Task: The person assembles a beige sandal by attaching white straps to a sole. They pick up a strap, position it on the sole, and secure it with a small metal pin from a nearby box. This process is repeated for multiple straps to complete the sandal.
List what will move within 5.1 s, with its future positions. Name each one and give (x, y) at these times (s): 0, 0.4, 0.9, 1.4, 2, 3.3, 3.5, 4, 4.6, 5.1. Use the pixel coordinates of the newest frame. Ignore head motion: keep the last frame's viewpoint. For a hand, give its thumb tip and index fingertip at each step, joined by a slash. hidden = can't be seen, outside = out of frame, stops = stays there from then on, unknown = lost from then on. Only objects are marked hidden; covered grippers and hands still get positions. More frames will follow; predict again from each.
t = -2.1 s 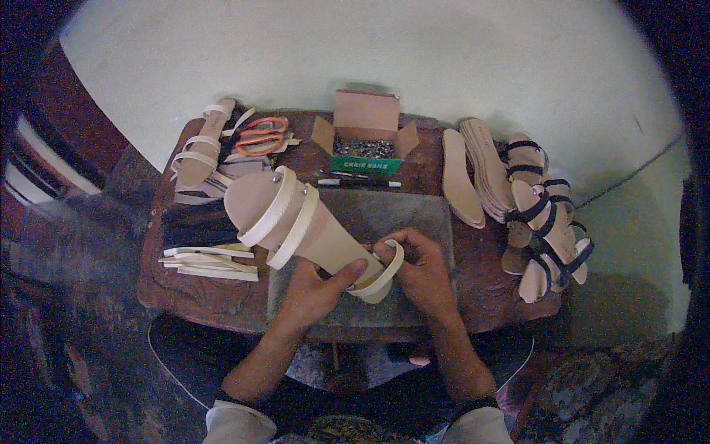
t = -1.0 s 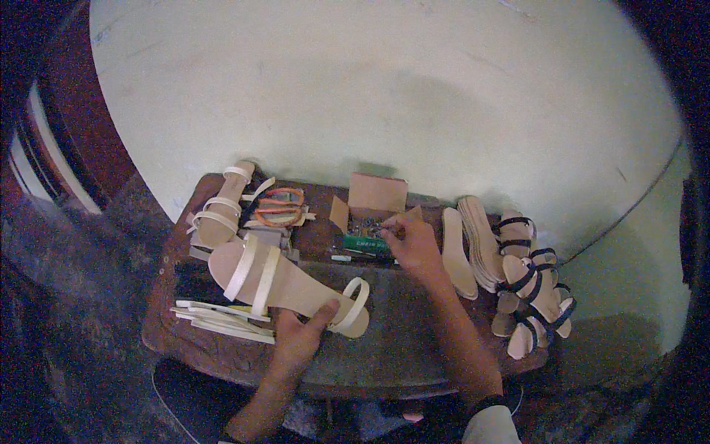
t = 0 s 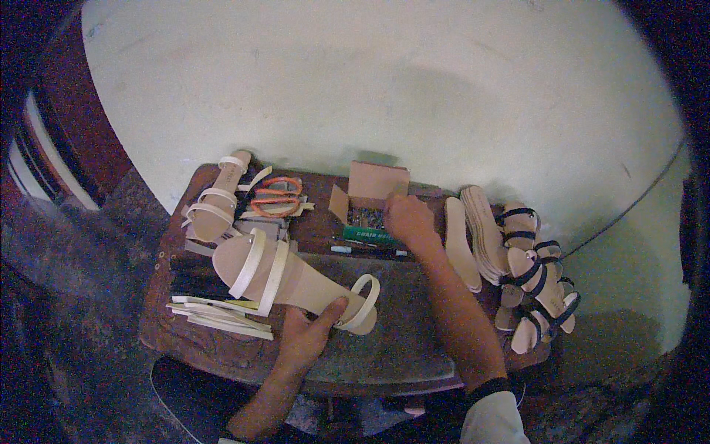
small metal pin: hidden (385, 209) (377, 208) (383, 276) (357, 285) hidden hidden hidden (355, 290) (352, 292)
right hand: (389, 212)/(393, 212) (386, 212)/(392, 205) (381, 212)/(386, 210) (384, 285)/(385, 276) (358, 299)/(358, 290) (358, 297)/(362, 282) (356, 300)/(361, 285) (357, 303)/(364, 289) (355, 307)/(362, 298) (354, 306)/(359, 298)

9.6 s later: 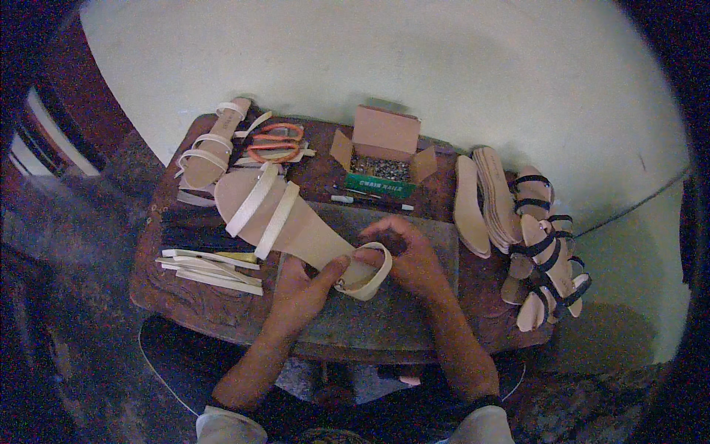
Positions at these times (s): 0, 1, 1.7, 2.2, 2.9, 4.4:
beige sandal with white straps: (296, 229) (307, 232) (320, 240) (355, 261) (377, 224) (291, 198)
left hand: (340, 259)/(332, 248) (351, 266)/(345, 252) (354, 283)/(350, 260) (369, 313)/(376, 295) (397, 276)/(398, 256) (230, 257)/(235, 253)
right hand: (360, 256)/(368, 243) (359, 263)/(368, 259) (401, 278)/(386, 236) (386, 243)/(389, 213) (422, 315)/(420, 292) (362, 160)/(362, 145)

